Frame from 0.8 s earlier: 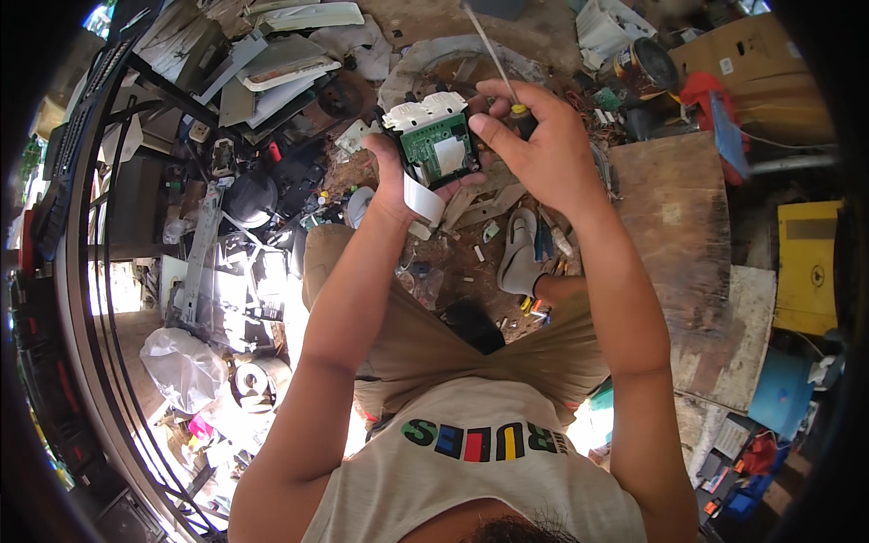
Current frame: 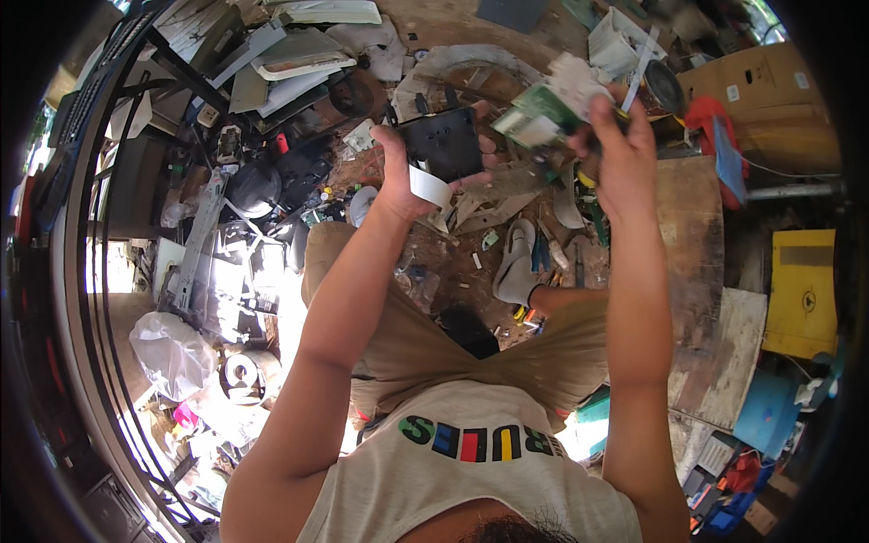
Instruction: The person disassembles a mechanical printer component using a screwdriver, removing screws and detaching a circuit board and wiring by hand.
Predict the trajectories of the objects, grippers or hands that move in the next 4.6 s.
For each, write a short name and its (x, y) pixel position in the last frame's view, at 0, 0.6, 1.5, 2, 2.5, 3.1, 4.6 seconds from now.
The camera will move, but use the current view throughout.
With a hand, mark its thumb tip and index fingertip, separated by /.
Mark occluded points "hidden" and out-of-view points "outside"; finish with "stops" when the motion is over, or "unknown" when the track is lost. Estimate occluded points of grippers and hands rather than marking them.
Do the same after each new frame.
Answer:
green circuit board: (538, 118) (569, 226) (561, 203) (540, 270) (549, 291) (540, 308) (548, 299)
silver metal bracket plate: (577, 81) (600, 212) (599, 195) (592, 262) (599, 280) (589, 314) (580, 308)
black plastic housing with ribbon cable: (440, 147) (365, 54) hidden hidden hidden hidden hidden
black and yellow screwdriver: (621, 117) (616, 238) (604, 244) (618, 304) (620, 303) (619, 282) (598, 327)
left hand: (353, 135)/(481, 115) (323, 8)/(402, 38) (524, 208)/(523, 187) (504, 273)/(544, 275) (507, 322)/(518, 230) (559, 311)/(560, 282) (564, 294)/(558, 272)
right hand: (593, 98)/(587, 92) (614, 217)/(611, 215) (612, 210)/(599, 210) (619, 289)/(602, 257) (589, 306)/(593, 267) (581, 304)/(587, 264) (580, 303)/(596, 304)

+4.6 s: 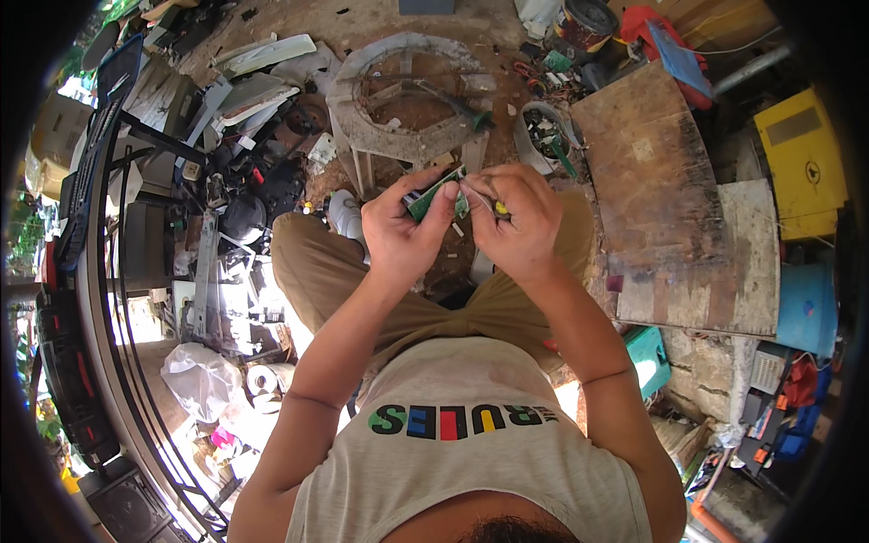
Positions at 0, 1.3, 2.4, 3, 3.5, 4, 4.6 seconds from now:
green circuit board: (434, 194) (434, 167) (412, 155) (400, 154) (466, 182) (507, 167) (575, 145)
silver metal bracket plate: (474, 194) (480, 175) (446, 202) (508, 169) (507, 166) (537, 165) (596, 149)
black and yellow screwdriver: (500, 206) (511, 186) (513, 197) (551, 190) (552, 191) (561, 187) (580, 179)
left hand: (451, 186)/(442, 170) (453, 157)/(442, 139) (416, 147)/(409, 137) (397, 156)/(389, 139) (468, 201)/(470, 193) (498, 184)/(516, 167) (436, 162)/(432, 145)
right hand: (472, 190)/(477, 180) (486, 178)/(484, 163) (472, 200)/(460, 175) (516, 177)/(517, 171) (516, 179)/(512, 173) (532, 181)/(529, 174) (587, 152)/(587, 157)

